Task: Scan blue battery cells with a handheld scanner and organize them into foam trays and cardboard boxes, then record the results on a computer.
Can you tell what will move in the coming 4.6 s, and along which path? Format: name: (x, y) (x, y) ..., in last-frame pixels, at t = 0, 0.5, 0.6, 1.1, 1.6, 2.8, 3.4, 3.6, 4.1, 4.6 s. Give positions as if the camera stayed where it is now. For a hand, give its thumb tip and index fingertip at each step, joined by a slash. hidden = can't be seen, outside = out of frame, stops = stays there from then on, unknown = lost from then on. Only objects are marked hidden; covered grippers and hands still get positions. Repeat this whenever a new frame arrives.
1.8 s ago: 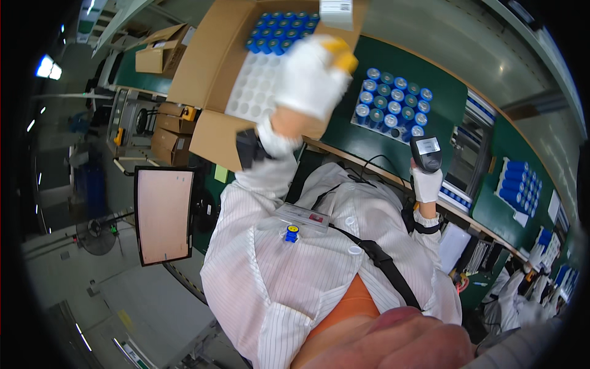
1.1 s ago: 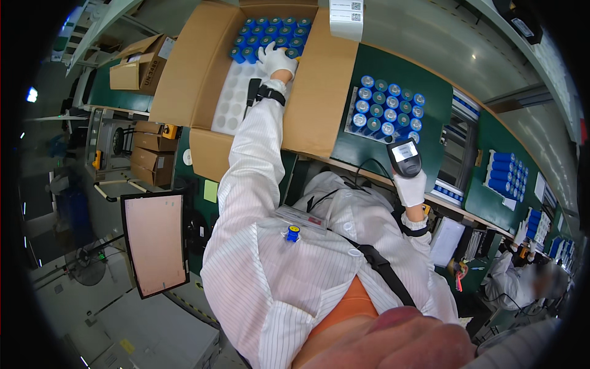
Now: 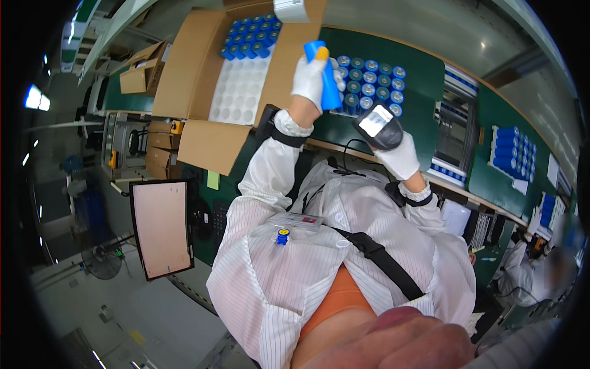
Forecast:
black handheld barcode scanner: (379, 128) (434, 151) (432, 150) (426, 96) (417, 80) (415, 108) (413, 123) (415, 122) (391, 65) (389, 84)
blue cylindrical battery cell: (323, 76) (383, 105) (383, 107) (381, 106) (370, 108) stops
left hand: (323, 54)/(330, 58) (382, 114)/(383, 97) (379, 114)/(383, 97) (377, 110)/(376, 103) (379, 151)/(381, 142) (337, 161)/(327, 141) (329, 164)/(324, 141) (328, 161)/(324, 138) (326, 157)/(325, 137) (323, 158)/(326, 138)
right hand: (370, 146)/(376, 132) (419, 155)/(421, 152) (417, 155)/(420, 152) (421, 98)/(422, 90) (414, 80)/(417, 80) (416, 107)/(417, 103) (413, 125)/(417, 119) (414, 122)/(419, 115) (389, 61)/(391, 59) (388, 78)/(390, 76)

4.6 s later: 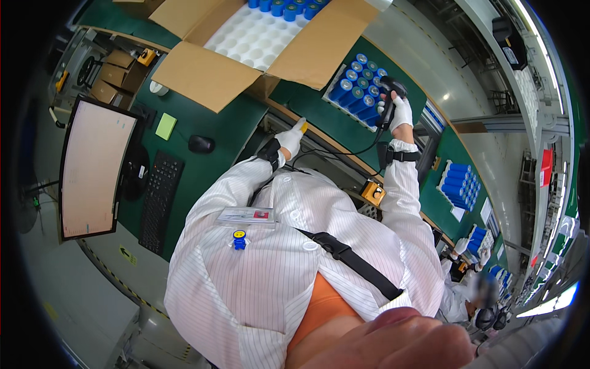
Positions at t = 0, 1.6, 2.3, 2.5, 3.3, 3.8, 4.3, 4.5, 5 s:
black handheld barcode scanner: (389, 95) (382, 69) (366, 74) (372, 78) (361, 90) (365, 89) (363, 96) (359, 98) (340, 99)
left hand: (294, 139)/(303, 120) (298, 142)/(306, 119) (306, 127)/(311, 125) (305, 125)/(311, 125) (301, 136)/(305, 118) (297, 145)/(304, 118) (298, 144)/(304, 118) (299, 142)/(306, 117) (239, 153)/(240, 147)
right hand: (392, 90)/(391, 89) (383, 63)/(382, 63) (368, 68)/(363, 70) (373, 78)/(369, 78) (361, 86)/(360, 81) (367, 86)/(367, 84) (368, 93)/(367, 90) (360, 96)/(360, 92) (332, 114)/(342, 90)

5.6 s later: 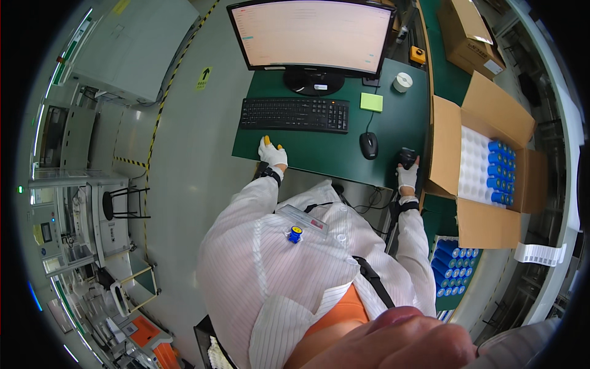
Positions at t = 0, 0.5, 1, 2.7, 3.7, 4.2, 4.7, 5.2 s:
black handheld barcode scanner: (407, 159) (406, 156) (406, 156) (406, 156) (406, 156) (406, 156) (406, 156) (415, 181)
left hand: (279, 147)/(267, 135) (283, 147)/(272, 139) (285, 144)/(276, 135) (315, 125)/(309, 108) (317, 122)/(309, 107) (314, 125)/(308, 108) (320, 129)/(319, 112) (411, 205)/(421, 209)
right hand: (399, 165)/(420, 155) (371, 162)/(381, 143) (365, 153)/(370, 138) (369, 151)/(375, 135) (370, 152)/(371, 136) (369, 153)/(370, 138) (383, 156)/(396, 146) (397, 189)/(408, 188)

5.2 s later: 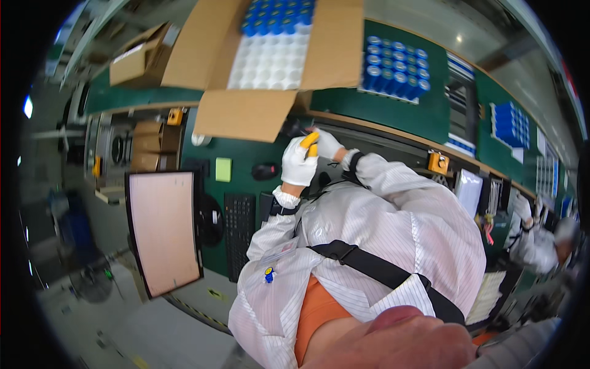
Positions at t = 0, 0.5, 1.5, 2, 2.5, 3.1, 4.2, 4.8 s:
black handheld barcode scanner: (295, 127) (430, 125) (443, 108) (446, 96) (428, 118) (421, 104) (431, 104) (430, 105)
blue cylindrical battery cell: (373, 42) (373, 42) (374, 49) (390, 50) (391, 80) (374, 32) (372, 44) hidden
left hand: (312, 147)/(315, 136) (407, 64)/(396, 50) (376, 55)/(362, 47) (365, 34)/(373, 37) (381, 54)/(386, 62) (382, 33)/(364, 27) (380, 52)/(373, 47) (382, 54)/(372, 47)
right hand: (306, 145)/(306, 130) (420, 142)/(421, 137) (433, 124)/(434, 121) (434, 111)/(434, 107) (429, 127)/(428, 115) (419, 119)/(418, 112) (427, 122)/(427, 114) (426, 123)/(426, 114)

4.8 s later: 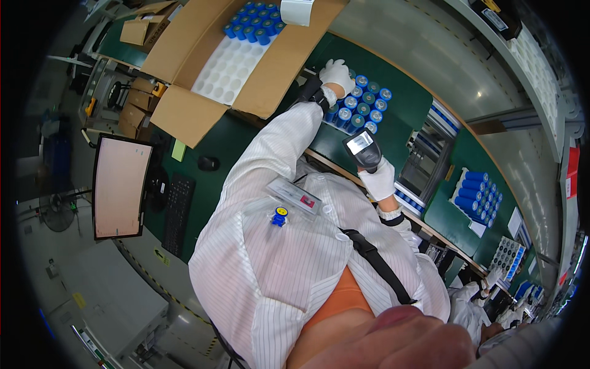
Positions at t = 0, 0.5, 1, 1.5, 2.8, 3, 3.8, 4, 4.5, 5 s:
black handheld barcode scanner: (363, 150) (356, 153) (296, 154) (237, 151) (221, 134) stops
paper form in clear plastic sleeve: hidden hidden hidden hidden (405, 251) (405, 252) (419, 150) (401, 144) (404, 142) (396, 137)
left hand: (352, 82)/(346, 72) (344, 76)/(343, 66) (255, 172)/(253, 164) (243, 195)/(234, 190) (231, 191)/(222, 186) (232, 190)/(224, 185) stops
right hand: (359, 167)/(363, 157) (354, 167)/(358, 159) (307, 169)/(304, 153) (255, 153)/(251, 137) (383, 256)/(395, 258) (386, 256)/(393, 257) (402, 157)/(404, 155) (380, 138)/(387, 137) (384, 151)/(393, 139) (400, 154)/(401, 148)

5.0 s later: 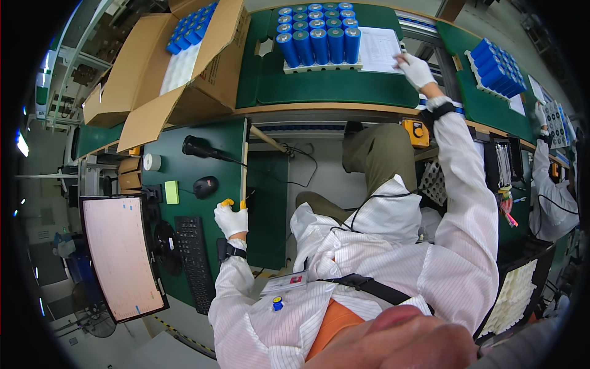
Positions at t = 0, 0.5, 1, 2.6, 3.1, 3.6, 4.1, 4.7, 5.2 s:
paper form in clear plastic sleeve: (472, 166) (472, 166) (472, 166) (472, 166) (472, 166) (472, 166) (472, 166) (462, 170) (498, 186)
left hand: (242, 205)/(232, 203) (239, 203)/(229, 201) (231, 200)/(223, 202) (229, 203)/(219, 205) (225, 201)/(214, 204) (224, 200)/(213, 203) (230, 201)/(218, 203) stops
right hand: (398, 63)/(394, 59) (416, 133)/(423, 137) (409, 135)/(417, 137) (279, 145)/(282, 138) (278, 136)/(276, 133) (266, 132)/(264, 129) (336, 125)/(342, 119) (451, 169)/(455, 168) (513, 191)/(515, 189)

